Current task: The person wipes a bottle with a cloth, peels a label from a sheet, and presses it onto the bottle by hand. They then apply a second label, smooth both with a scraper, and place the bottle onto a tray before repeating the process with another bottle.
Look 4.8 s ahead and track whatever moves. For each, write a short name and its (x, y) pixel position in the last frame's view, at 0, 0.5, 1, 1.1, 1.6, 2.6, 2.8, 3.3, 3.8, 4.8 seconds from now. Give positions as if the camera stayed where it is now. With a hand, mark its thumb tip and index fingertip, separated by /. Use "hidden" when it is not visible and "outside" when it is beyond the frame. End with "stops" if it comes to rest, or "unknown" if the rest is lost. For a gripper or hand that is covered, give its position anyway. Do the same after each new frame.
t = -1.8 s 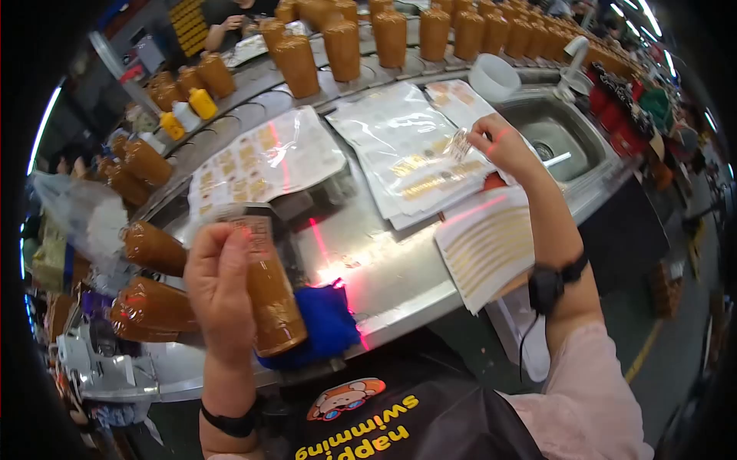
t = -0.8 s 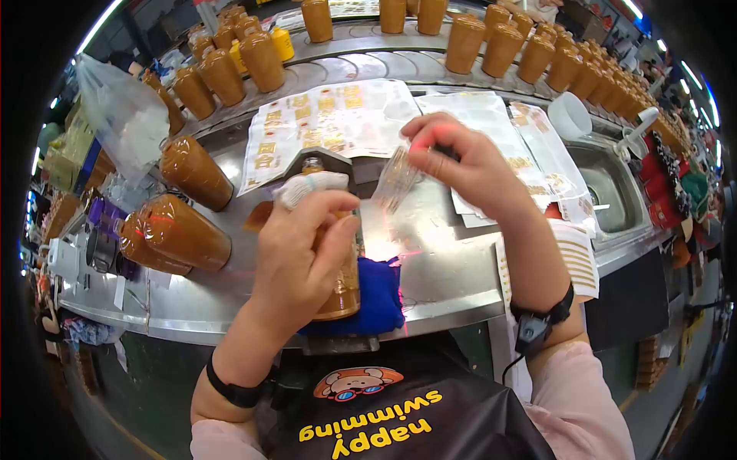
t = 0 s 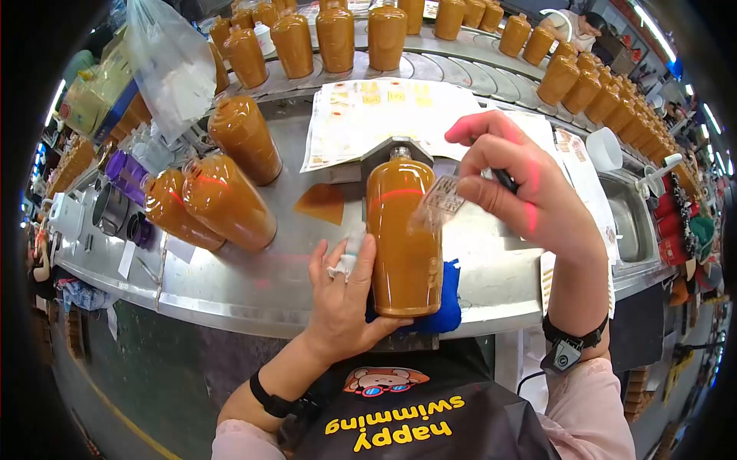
square gold decal label: (439, 204) (416, 214) (403, 212) (402, 212) (406, 206) stops
green scraper: (504, 181) (449, 200) (460, 208) (457, 207) (479, 385) hidden hidden hidden hidden hidden
small white cloth: (347, 255) (348, 204) (357, 289) (358, 304) (366, 365) hidden hidden hidden hidden hidden
left hand: (408, 316)/(369, 236) (402, 282)/(361, 198) (400, 212)/(370, 173) (398, 210)/(369, 173) (367, 406)/(381, 389) (429, 368)/(419, 369) (410, 378)/(401, 379) (318, 335)/(312, 333) (329, 316)/(323, 301) outside
right hand: (458, 184)/(470, 177) (420, 205)/(435, 200) (430, 233)/(428, 197) (427, 237)/(424, 197) (485, 426)/(459, 412) (502, 399)/(499, 396) (489, 372)/(488, 363) (469, 327)/(470, 324) (466, 346)/(465, 338) (483, 357)/(484, 352)

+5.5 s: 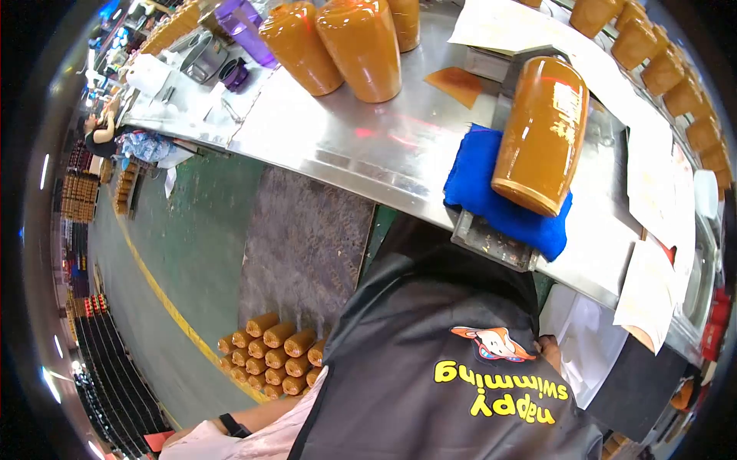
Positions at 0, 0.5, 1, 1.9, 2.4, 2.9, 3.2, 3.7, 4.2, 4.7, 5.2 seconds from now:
left hand: (318, 404)/(322, 401) (303, 394)/(307, 394) (333, 371)/(336, 367) (565, 112)/(524, 62) (561, 102)/(526, 62) (558, 98)/(524, 62) (558, 86)/(531, 61) (550, 84)/(523, 60) (552, 83)/(526, 60) (557, 81)/(533, 62) (548, 69)/(526, 56)
right hand: (534, 344)/(536, 342) (524, 410)/(524, 403) (529, 383)/(528, 379) (576, 121)/(592, 96) (569, 116)/(586, 94) (571, 98)/(579, 90) (573, 100)/(580, 90) (579, 100)/(578, 93) (576, 102)/(580, 92) stops

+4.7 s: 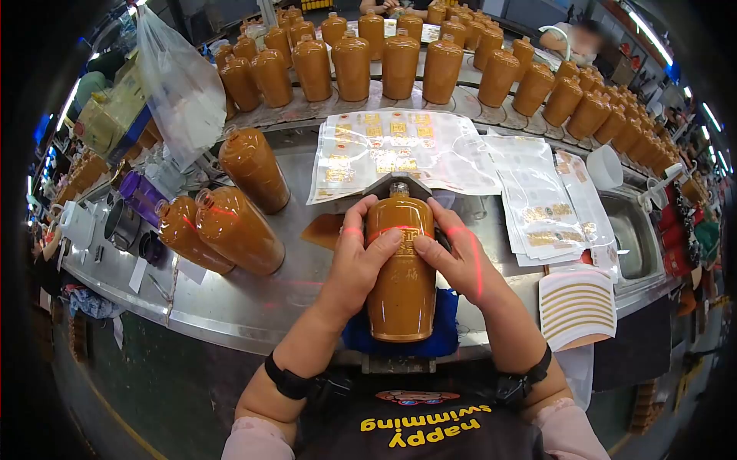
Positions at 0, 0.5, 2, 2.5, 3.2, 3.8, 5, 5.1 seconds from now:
brown ceramic bottle: (401, 269) (399, 265) (401, 262) (402, 263) (416, 253) (223, 435) outside outside
square gold decal label: (404, 244) (404, 241) (419, 235) (408, 240) (428, 206) hidden hidden hidden
green scraper: (441, 238) (443, 239) (419, 298) (468, 242) (454, 355) hidden hidden hidden
small white cloth: hidden hidden (345, 286) (379, 278) (232, 434) outside hidden hidden
left hand: (395, 231)/(379, 202) (382, 229)/(371, 201) (399, 333)/(361, 266) (401, 328)/(392, 263) (292, 265)/(322, 243) (205, 459)/(200, 459) outside outside
right hand: (415, 239)/(432, 202) (416, 236)/(430, 202) (406, 290)/(402, 274) (468, 227)/(469, 215) (427, 363)/(442, 324) (257, 362)/(225, 355) (278, 326)/(242, 309) (280, 325)/(245, 306)

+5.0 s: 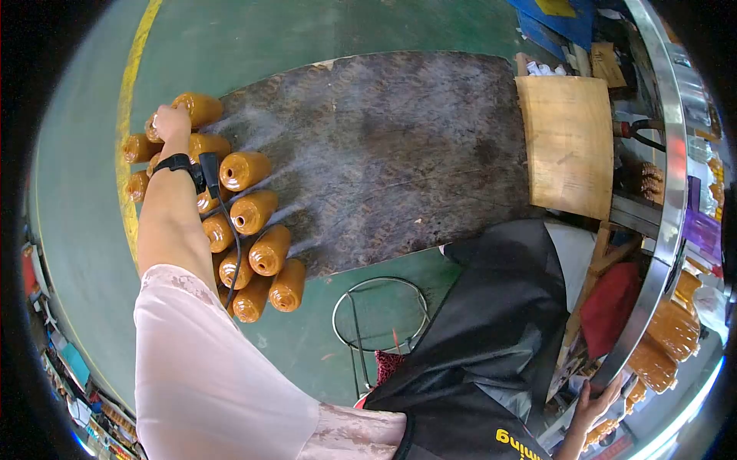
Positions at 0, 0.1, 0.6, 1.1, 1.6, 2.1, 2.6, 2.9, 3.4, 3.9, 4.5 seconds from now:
brown ceramic bottle: hidden hidden hidden hidden hidden (641, 403) (648, 392) (628, 456) (606, 426) (617, 421) (622, 419)
small white cloth: hidden hidden (198, 84) (681, 387) (678, 386) (676, 385) (674, 385) (646, 437) hidden hidden hidden
left hand: (183, 104)/(169, 110) (187, 104)/(175, 111) (230, 77)/(216, 71) (651, 412)/(683, 395) (648, 394)/(675, 383) (657, 383)/(685, 364) (645, 398)/(671, 389) (627, 456)/(650, 426) (623, 431)/(620, 417) (630, 422)/(629, 403) (632, 422)/(631, 397)
right hand: (592, 384)/(620, 372) (592, 385)/(619, 372) (586, 387)/(616, 374) (592, 424)/(620, 413) outside (651, 401)/(658, 397) (654, 395)/(653, 397) (638, 458)/(635, 459) (616, 424)/(619, 412) (624, 397)/(631, 387) (619, 392)/(613, 393)

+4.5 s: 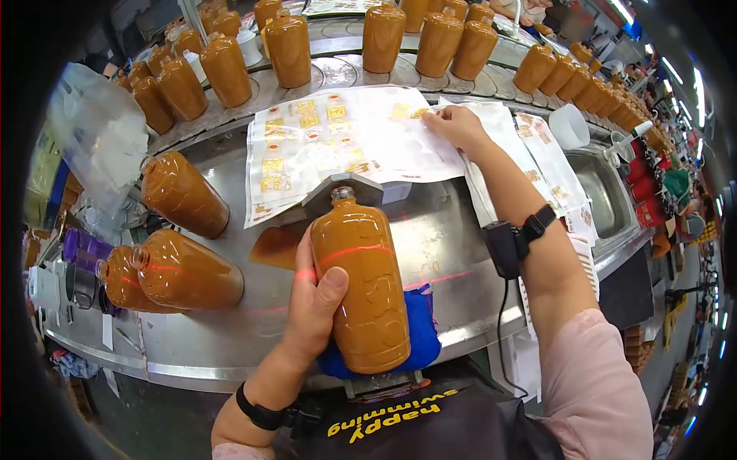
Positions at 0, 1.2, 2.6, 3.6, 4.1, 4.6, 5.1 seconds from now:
gold two-character decal label: (409, 113) (384, 296) (368, 276) (363, 269) stops
left hand: (345, 271)/(339, 219) (313, 260)/(333, 225) (369, 304)/(314, 232) (365, 304)/(313, 231) (360, 302)/(313, 232) (349, 241)/(331, 203) (342, 223)/(336, 206)
right hand: (427, 115)/(438, 117) (394, 259)/(410, 243) (367, 246)/(385, 231) (395, 293)/(393, 215) (388, 302)/(395, 219) stops

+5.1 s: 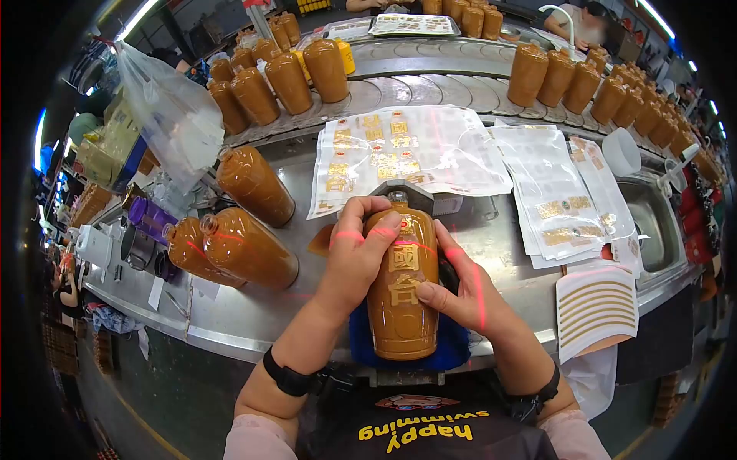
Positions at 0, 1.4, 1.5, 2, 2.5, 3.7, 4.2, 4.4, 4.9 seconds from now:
brown ceramic bottle: (402, 282) (403, 284) (404, 284) (383, 282) stops
gold two-character decal label: (404, 267) (405, 269) (407, 271) (387, 269) stops
green scraper: (448, 274) (448, 275) (447, 273) (393, 185) (432, 226) (388, 222) (392, 266) (408, 257) (418, 266)
small white cloth: hidden (368, 221) (383, 246) (374, 249) (384, 243) (360, 199) (328, 249) (331, 246) (353, 235)
left hand: (390, 219)/(388, 206) (391, 259)/(390, 223) (403, 293)/(404, 250) (393, 301)/(392, 260) (397, 296)/(401, 250) (342, 226)/(360, 191) (330, 293)/(339, 241) (343, 296)/(348, 243) (361, 287)/(374, 237)
right hand: (418, 291)/(438, 225) (418, 293)/(437, 225) (417, 296)/(435, 224) (395, 198)/(392, 166) (431, 216)/(430, 199) (413, 242)/(404, 226) (388, 268)/(391, 255) (408, 240)/(406, 238) (422, 244)/(415, 248)

